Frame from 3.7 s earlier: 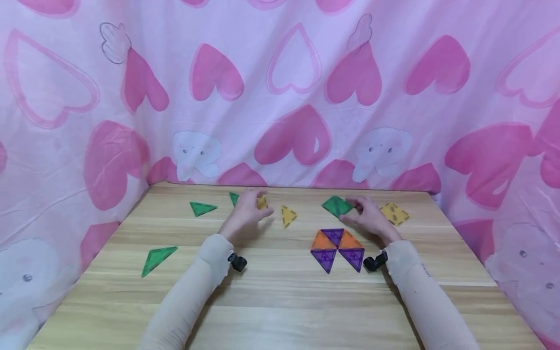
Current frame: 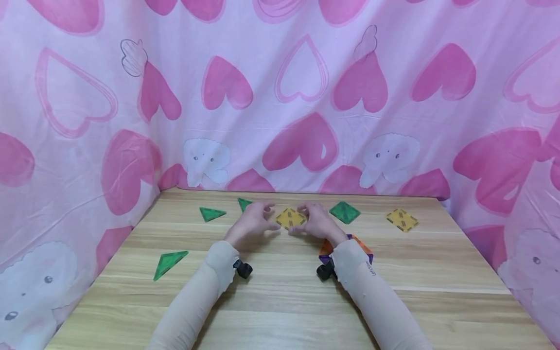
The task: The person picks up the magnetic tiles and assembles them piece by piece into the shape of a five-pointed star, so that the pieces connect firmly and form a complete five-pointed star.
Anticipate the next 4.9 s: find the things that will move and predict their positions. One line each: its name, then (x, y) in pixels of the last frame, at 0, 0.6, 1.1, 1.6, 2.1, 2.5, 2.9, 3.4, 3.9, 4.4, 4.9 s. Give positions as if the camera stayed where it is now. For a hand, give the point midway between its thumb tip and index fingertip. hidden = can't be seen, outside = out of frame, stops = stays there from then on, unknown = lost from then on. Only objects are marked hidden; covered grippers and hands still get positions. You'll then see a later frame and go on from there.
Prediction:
green triangle tile: (211, 214) (211, 214) (212, 214) (212, 213) (212, 214) (213, 216) (216, 217) (218, 218) stops
green triangle tile: (244, 204) (244, 204) (244, 204) (244, 204) (244, 204) (245, 207) (246, 210) (246, 213) (238, 216) (235, 217) (233, 215)
left hand: (277, 215) (239, 209) (208, 208) (208, 212) (210, 214) (212, 217) (217, 219) (222, 221) (228, 220) (229, 221) (225, 218)
right hand: (293, 219) (291, 208) (280, 209) (264, 208) (248, 212) (247, 218) (252, 219) (250, 217) (244, 221) (243, 222) (245, 214)

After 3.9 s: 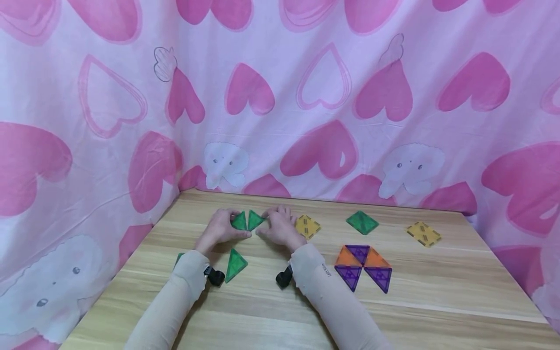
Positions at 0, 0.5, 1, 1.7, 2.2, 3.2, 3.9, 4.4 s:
green triangle tile: (179, 258) (179, 258) (179, 258) (179, 258) (179, 258) (179, 258) (200, 276) (218, 273)
left hand: (244, 223) (245, 224) (241, 221) (239, 221) (234, 213) (179, 259) (201, 270) (217, 267)
right hand: (259, 225) (258, 226) (261, 218) (252, 244) (247, 252) (243, 259) (236, 264) (235, 264)

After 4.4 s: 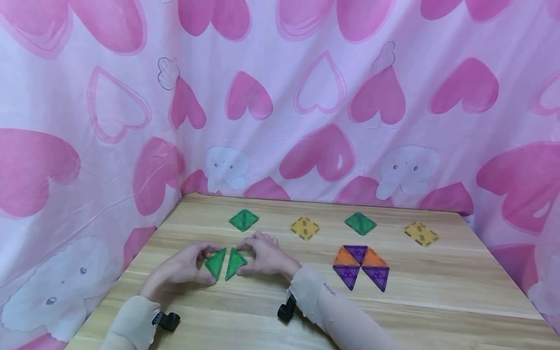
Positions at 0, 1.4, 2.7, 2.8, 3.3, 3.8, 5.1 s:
green triangle tile: (216, 263) (224, 262) stops
purple and orange tile assembly: (361, 265) (361, 265) (359, 264) (357, 265) stops
left hand: (218, 267) (228, 266) (247, 247) (262, 247) (329, 263) (337, 263) (338, 268)
right hand: (235, 264) (297, 228) (354, 257) (353, 257) (348, 255) (351, 253) (367, 254)

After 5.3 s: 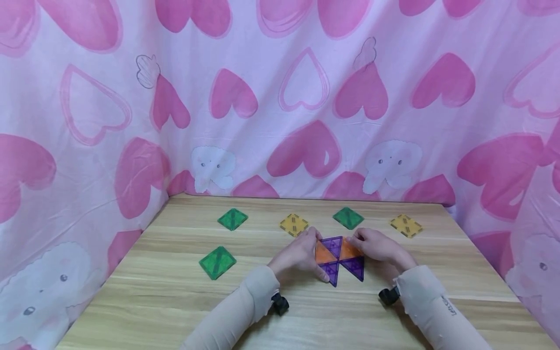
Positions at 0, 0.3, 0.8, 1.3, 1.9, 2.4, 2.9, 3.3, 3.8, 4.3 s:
purple and orange tile assembly: (339, 258) (338, 255) (336, 247) (333, 246) (331, 250) (333, 249) (332, 251) (330, 252) (330, 256) (330, 257)
left hand: (327, 261) (329, 253) (331, 250) (328, 244) (327, 241) (329, 245) (326, 247) (324, 247) (324, 251) (323, 252)
right hand: (353, 245) (352, 240) (356, 237) (349, 240) (333, 250) (337, 249) (338, 250) (341, 247) (341, 250) (357, 228)

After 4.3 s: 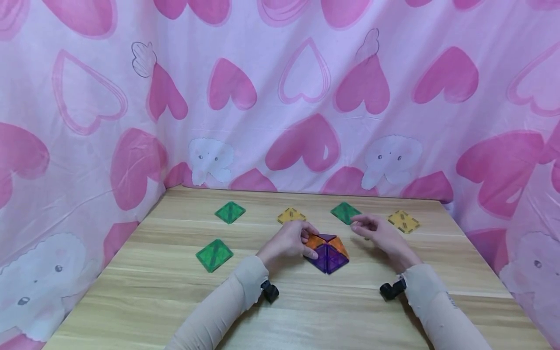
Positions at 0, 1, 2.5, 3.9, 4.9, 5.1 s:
purple and orange tile assembly: (327, 252) (321, 261) (318, 267) stops
yellow two-tile diamond: (403, 221) (402, 220) (364, 238) (341, 236) stops
left hand: (320, 247) (312, 256) (322, 243) (329, 240) (330, 235) (330, 231)
right hand: (355, 224) (413, 221) (375, 233) (354, 237) (353, 233) (351, 231)

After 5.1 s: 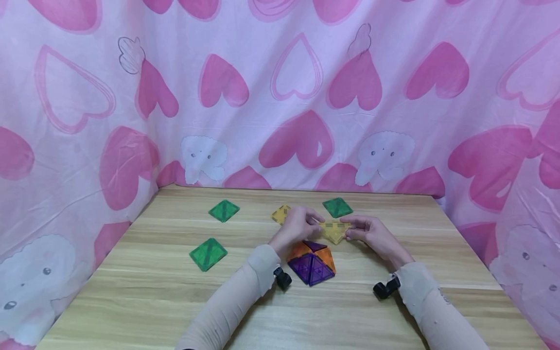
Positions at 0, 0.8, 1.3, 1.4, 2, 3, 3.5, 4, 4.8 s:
yellow two-tile diamond: (333, 230) (333, 231) (334, 230) (334, 230) (333, 243) (333, 245) (335, 252) (337, 257) (336, 258)
green two-tile diamond: (338, 207) (338, 207) (338, 207) (338, 207) (338, 207) (338, 207) (338, 207) (338, 207) (337, 219)
left hand: (324, 228) (316, 231) (306, 256) (306, 257) (304, 249) (306, 248) (305, 250) (306, 252) (315, 231)
right hand: (345, 228) (348, 227) (349, 226) (349, 226) (346, 234) (351, 221) (355, 213) (351, 216) (342, 227)

